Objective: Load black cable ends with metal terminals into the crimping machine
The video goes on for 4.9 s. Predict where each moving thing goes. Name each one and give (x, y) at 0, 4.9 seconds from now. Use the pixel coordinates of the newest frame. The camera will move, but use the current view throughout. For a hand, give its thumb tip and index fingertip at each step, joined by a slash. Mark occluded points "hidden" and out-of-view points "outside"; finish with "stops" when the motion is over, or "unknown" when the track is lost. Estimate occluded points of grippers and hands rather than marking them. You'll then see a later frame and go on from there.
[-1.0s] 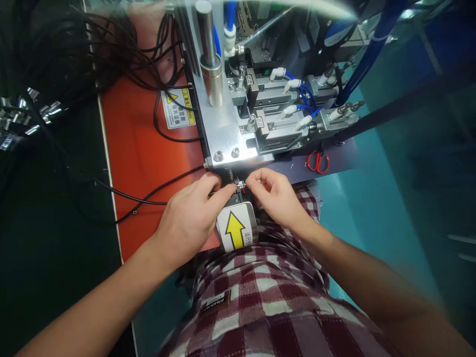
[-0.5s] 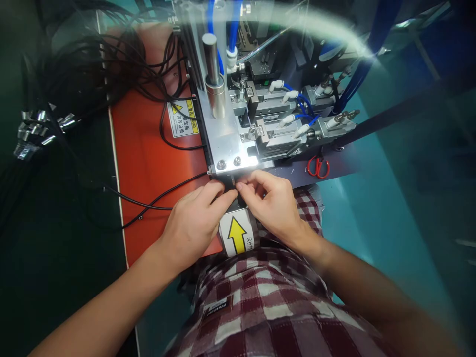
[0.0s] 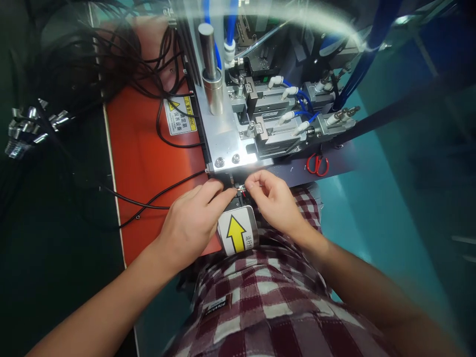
black cable with metal terminal: (126, 199) (110, 190)
black cable with metal terminal: (141, 208) (65, 155)
left hand: (222, 202)/(234, 191) (191, 186)/(194, 176)

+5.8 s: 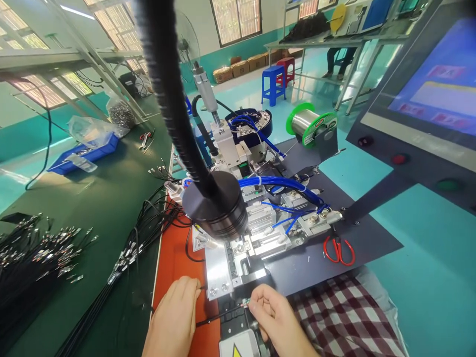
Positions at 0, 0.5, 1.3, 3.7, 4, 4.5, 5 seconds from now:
black cable with metal terminal: (149, 309) (147, 312) (139, 311) hidden hidden hidden outside
black cable with metal terminal: (141, 288) (138, 291) (134, 290) (183, 256) (175, 257) (148, 267) (91, 320)
left hand: (196, 289)/(199, 295) (194, 289)/(197, 301) (198, 281)/(198, 293) (204, 317)/(207, 315) (192, 310)/(204, 313) (174, 313)/(184, 313) outside
right hand: (247, 297)/(252, 312) (248, 299)/(254, 313) (271, 348)/(280, 355) unknown

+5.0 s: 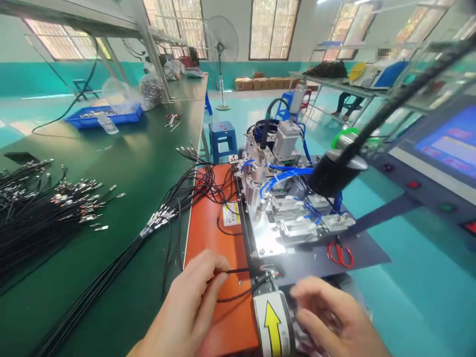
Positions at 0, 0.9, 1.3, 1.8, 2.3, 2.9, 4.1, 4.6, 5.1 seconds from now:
black cable with metal terminal: (180, 238) (185, 280) (187, 282) (190, 285) (190, 281) (189, 284) (192, 284) (155, 297) (124, 272)
left hand: (221, 274)/(229, 281) (260, 322)/(269, 318) (260, 320)/(271, 315) (285, 319)/(290, 312) (280, 303)/(281, 291) (281, 304)/(277, 297) (276, 304)/(270, 291) (187, 337)/(192, 319) outside/(114, 356)

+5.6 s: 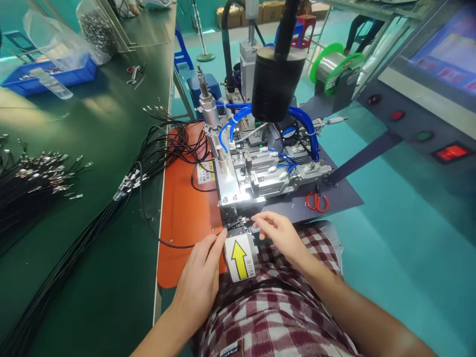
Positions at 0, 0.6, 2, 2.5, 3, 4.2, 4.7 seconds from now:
black cable with metal terminal: (158, 239) (170, 220) (180, 218) (181, 218) (181, 218) (163, 223) (163, 223)
left hand: (211, 259)/(226, 232) (219, 238)/(231, 224) (235, 232)/(244, 220) (234, 231)/(243, 220) (234, 232)/(243, 220) (198, 259)/(202, 233) (198, 258)/(203, 233)
right hand: (256, 219)/(254, 222) (244, 215)/(249, 225) (252, 211)/(249, 221) (251, 214)/(250, 222) (250, 215)/(251, 222) (284, 228)/(277, 235) (291, 239)/(285, 245)

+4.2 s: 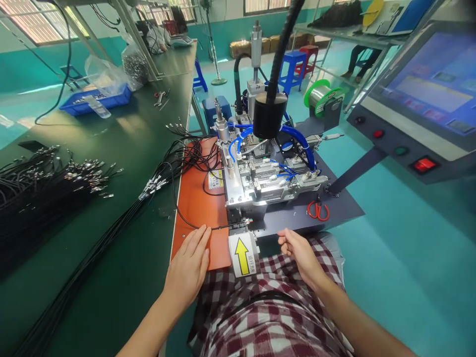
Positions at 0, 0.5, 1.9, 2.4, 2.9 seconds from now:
black cable with metal terminal: hidden hidden hidden (91, 247) (167, 228)
left hand: (207, 251)/(212, 229) (206, 250)/(212, 229) (192, 256)/(201, 235) (98, 267)/(105, 244) (158, 226)/(172, 209)
right hand: (283, 228)/(278, 236) (289, 239)/(285, 246) (301, 249)/(297, 251) unknown

